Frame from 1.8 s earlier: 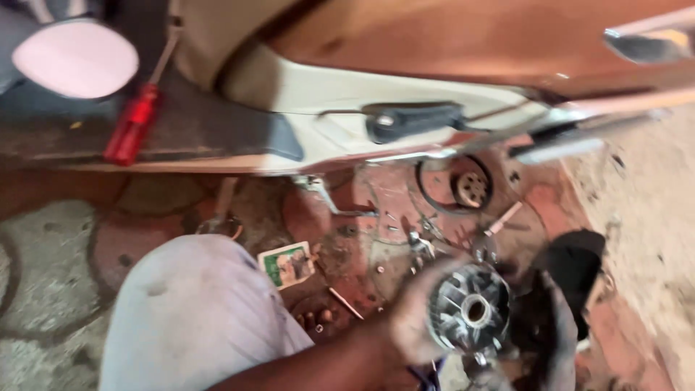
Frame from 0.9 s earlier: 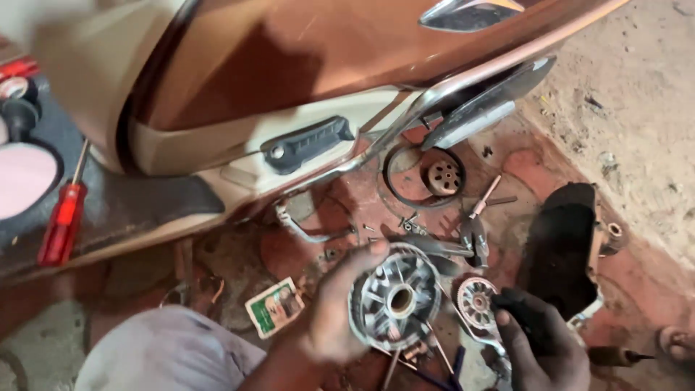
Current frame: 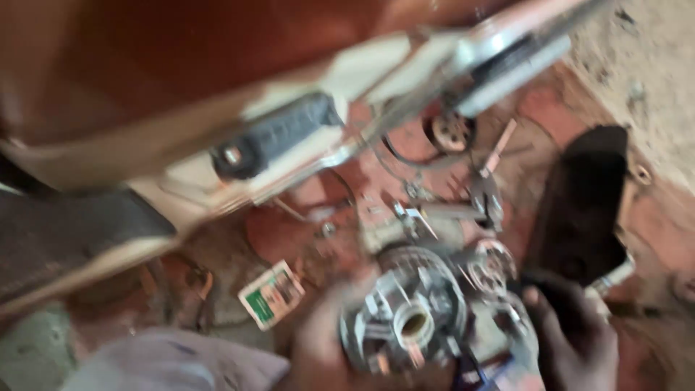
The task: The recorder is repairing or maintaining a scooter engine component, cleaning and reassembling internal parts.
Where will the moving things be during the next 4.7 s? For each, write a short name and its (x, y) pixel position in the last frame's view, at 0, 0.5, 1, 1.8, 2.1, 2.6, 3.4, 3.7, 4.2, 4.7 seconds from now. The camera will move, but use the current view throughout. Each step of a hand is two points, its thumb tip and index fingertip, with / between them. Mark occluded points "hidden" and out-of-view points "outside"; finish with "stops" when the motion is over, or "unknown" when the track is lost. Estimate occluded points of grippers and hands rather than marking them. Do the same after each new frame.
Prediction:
round metal variator pulley: (406, 320) outside outside hidden outside (287, 314) (362, 332) (364, 354) stops
green and white grease pouch: (273, 294) (273, 294) (273, 294) (273, 294) (273, 294) (345, 300) (498, 312) (501, 325) (503, 358) (436, 344)
left hand: (361, 264)/(433, 262) (363, 279)/(455, 291) (404, 298)/(454, 309) (665, 307)/(653, 312) (223, 215)/(285, 194) (350, 237)/(370, 224) (363, 304)/(375, 277) (366, 335)/(373, 305) outside/(465, 370) (433, 301)/(466, 299)
right hand: (531, 295)/(530, 279) (546, 329)/(531, 309) outside/(500, 334) outside (319, 344)/(322, 324) (268, 304)/(281, 300) (526, 297)/(524, 282) (515, 307)/(517, 282) (510, 328)/(517, 281) (468, 322)/(450, 299)

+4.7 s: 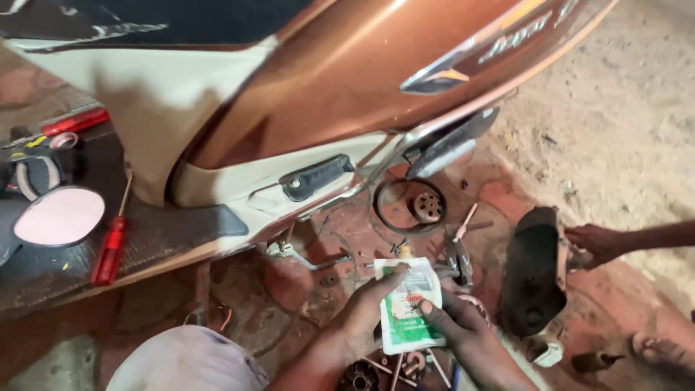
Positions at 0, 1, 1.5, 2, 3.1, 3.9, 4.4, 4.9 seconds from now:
green and white grease pouch: (409, 304) hidden hidden hidden (369, 271) (351, 255) (369, 258) (362, 266)
blue cleaning rag: hidden hidden outside hidden (344, 299) (365, 294) (356, 295) (359, 305)
right hand: (435, 306)/(423, 296) outside (369, 228)/(362, 210) unknown

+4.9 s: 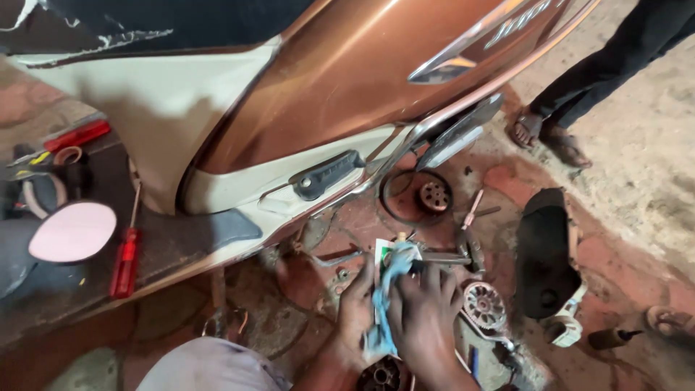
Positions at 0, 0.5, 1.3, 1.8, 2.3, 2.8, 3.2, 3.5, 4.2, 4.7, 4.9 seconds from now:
green and white grease pouch: (391, 261) (434, 310) (405, 282) (449, 283) (449, 304) (428, 330) (409, 283) (432, 337) (445, 294) stops
blue cleaning rag: (387, 299) (481, 318) (413, 338) (467, 326) (495, 317) (472, 342) (473, 343) (500, 258) (500, 362) stops
left hand: (364, 263)/(405, 264) (431, 294)/(424, 279) (383, 268)/(416, 274) (422, 291)/(453, 287) (425, 288)/(450, 301) (409, 285)/(454, 297) (383, 247)/(422, 248) (423, 282)/(450, 289) (415, 293)/(425, 302) (457, 313)/(452, 327) (449, 326)/(446, 332)
right hand: (391, 298)/(397, 284) (480, 290)/(465, 285) (394, 324)/(400, 315) (437, 297)/(442, 297) (471, 279)/(477, 290) (436, 289)/(448, 292) (452, 315)/(461, 310) (456, 286)/(469, 270) (446, 309)/(436, 306) (457, 313)/(446, 307) (461, 309)/(443, 314)

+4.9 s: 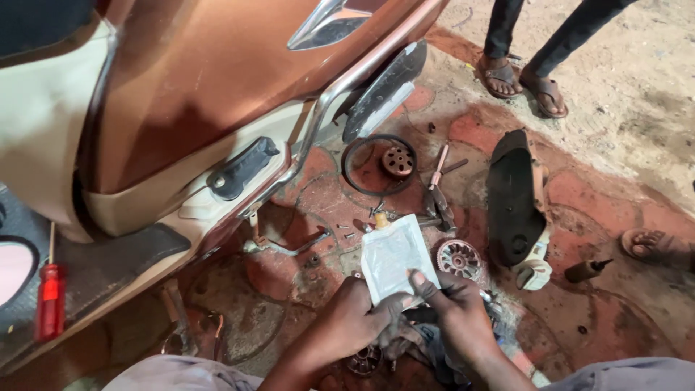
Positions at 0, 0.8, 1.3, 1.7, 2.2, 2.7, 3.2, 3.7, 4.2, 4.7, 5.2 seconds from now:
green and white grease pouch: (397, 261) (398, 266) (416, 263) (409, 264) (418, 274) (416, 284) (426, 273) (428, 279) (404, 295) (406, 261) (400, 265)
left hand: (401, 298)/(402, 304) (381, 269)/(377, 265) (375, 257)/(384, 272) (398, 280)/(402, 286) (398, 289)/(409, 301) (415, 312)/(409, 313) (394, 300)/(380, 314) (409, 315)/(391, 334) (402, 311)/(388, 321) (415, 335)/(405, 354) (371, 272)/(383, 279)
right hand: (417, 277)/(403, 284) (401, 294)/(396, 278) (400, 299)/(401, 273) (404, 284)/(391, 277) (416, 278)/(403, 273) (416, 269)/(412, 258) (400, 286)/(396, 283) (411, 272)/(411, 260) (395, 279)/(395, 270) (399, 273)/(391, 270) (389, 288)/(380, 293)

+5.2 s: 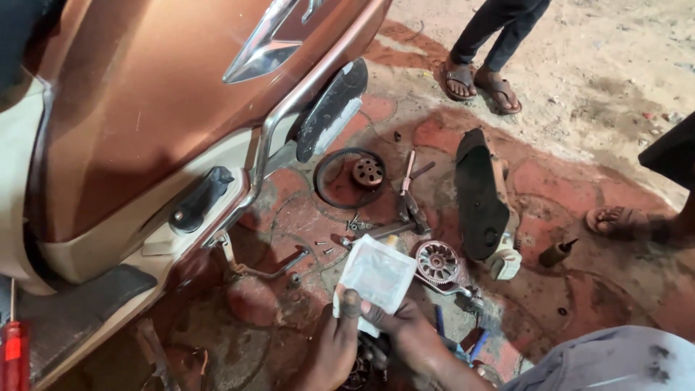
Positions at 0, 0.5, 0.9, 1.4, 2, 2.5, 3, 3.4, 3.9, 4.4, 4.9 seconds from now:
round metal variator pulley: (356, 375) (356, 375) (356, 375) (356, 375) (356, 375) (353, 350) (372, 270) (333, 287) (370, 276) (335, 232) (352, 226)
green and white grease pouch: (375, 280) (367, 298) (360, 301) (378, 305) (461, 246) (461, 229) (440, 238) (427, 243) (406, 295) (366, 294) (361, 299)
left hand: (346, 292)/(361, 296) (363, 316)/(369, 317) (365, 320)/(365, 316) (379, 329)/(381, 308) (345, 349)/(335, 335) (345, 362)/(347, 316) (350, 300)/(353, 277) (300, 289)/(303, 277) (277, 303)/(309, 241) (306, 325)/(307, 248) (313, 320)/(310, 247)
right hand: (365, 305)/(358, 311) (371, 289)/(363, 288) (370, 291)/(362, 292) (367, 299)/(363, 287) (461, 250)/(448, 231) (447, 228)/(440, 212) (433, 244)/(428, 238) (426, 248)/(417, 235) (425, 299)/(388, 265) (377, 285)/(365, 260) (371, 287)/(363, 263)

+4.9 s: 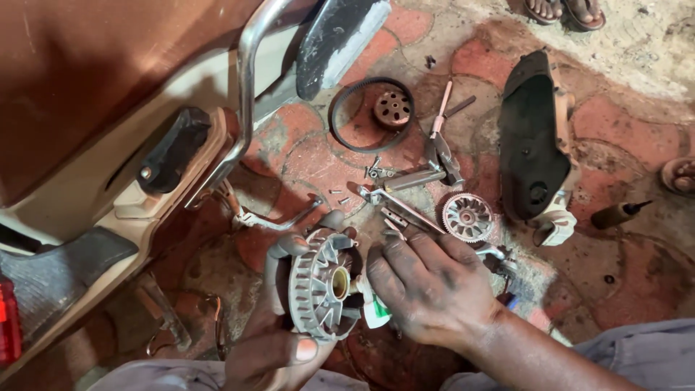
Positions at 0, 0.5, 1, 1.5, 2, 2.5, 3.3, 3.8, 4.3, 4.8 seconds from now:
round metal variator pulley: (328, 283) (326, 298) (336, 302) (334, 300) (347, 310) (337, 316) (340, 320) (349, 319) (340, 346) (357, 350)
green and white grease pouch: (375, 301) (400, 298) (391, 315) (424, 294) (399, 346) (428, 319) (436, 295) (402, 337) (438, 312) (400, 352)
left hand: (299, 346)/(308, 236) (282, 352)/(320, 223) (287, 316)/(339, 241) (303, 344)/(332, 238) (302, 331)/(347, 246) (280, 318)/(348, 244) (277, 307)/(365, 277) (297, 263)/(372, 284) (305, 267)/(380, 302) (365, 262)/(390, 294)
right hand: (390, 285)/(380, 254) (413, 296)/(395, 247) (410, 302)/(390, 266) (421, 294)/(408, 255) (417, 321)/(395, 288) (440, 294)/(418, 269) (424, 287)/(418, 260) (419, 303)/(396, 285) (424, 292)/(413, 267) (409, 301)/(394, 299)

